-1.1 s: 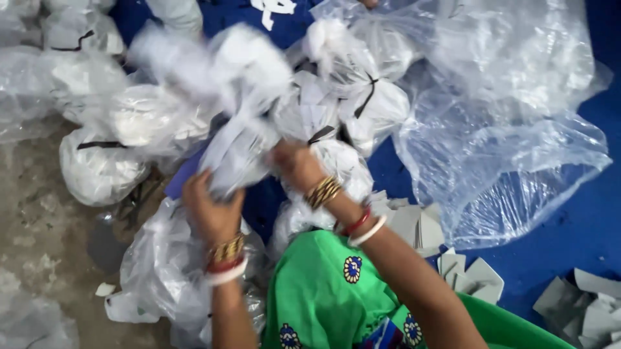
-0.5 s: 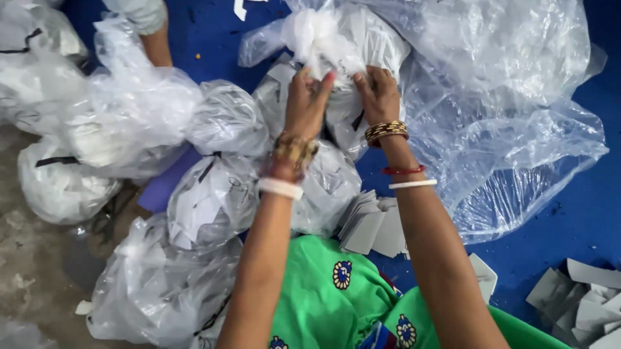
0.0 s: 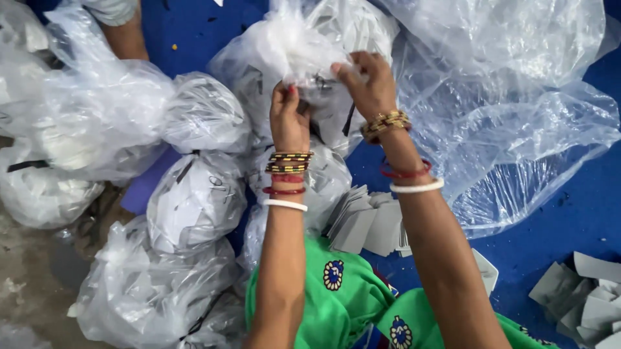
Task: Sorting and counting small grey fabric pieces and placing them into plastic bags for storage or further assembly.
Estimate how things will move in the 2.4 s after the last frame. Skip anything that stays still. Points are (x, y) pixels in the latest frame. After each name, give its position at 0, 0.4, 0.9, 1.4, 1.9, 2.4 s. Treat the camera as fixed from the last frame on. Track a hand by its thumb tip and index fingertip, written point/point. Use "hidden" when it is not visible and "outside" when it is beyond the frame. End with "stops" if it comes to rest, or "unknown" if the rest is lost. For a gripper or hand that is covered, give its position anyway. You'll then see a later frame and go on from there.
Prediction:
knotted clear bag of fabric pieces with black tie: (325, 68) (322, 78) (316, 83) (413, 74) (389, 79) (389, 79)
long-tailed clear bag of fabric pieces with black band: (320, 176) (320, 176) (320, 176) (320, 176) (263, 170) outside
left hand: (296, 90)/(295, 82) (307, 86)/(306, 80) (284, 83)/(298, 76) (272, 109)/(257, 85) (254, 170)/(236, 151) outside/(182, 269)
right hand: (338, 68)/(353, 60) (351, 53)/(363, 36) (339, 61)/(345, 63) (415, 20)/(427, 12) (286, 149)/(297, 129) (286, 234)/(267, 202)

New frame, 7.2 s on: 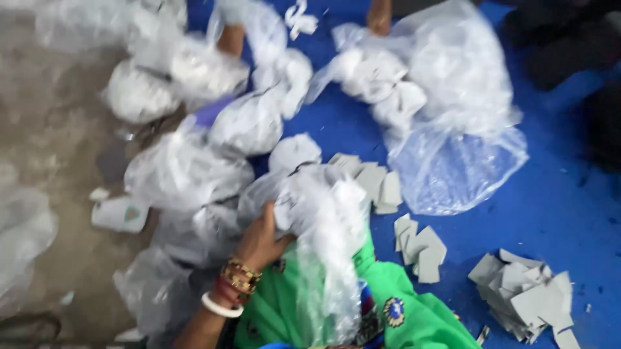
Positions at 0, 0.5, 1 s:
tied clear bag of fabric pieces marked 10: (258, 111) (258, 111) (269, 104)
long-tailed clear bag of fabric pieces with black band: (315, 202) (301, 193) (301, 193)
left hand: (291, 237)/(272, 202) (261, 201)/(254, 181) (245, 87)/(239, 84)

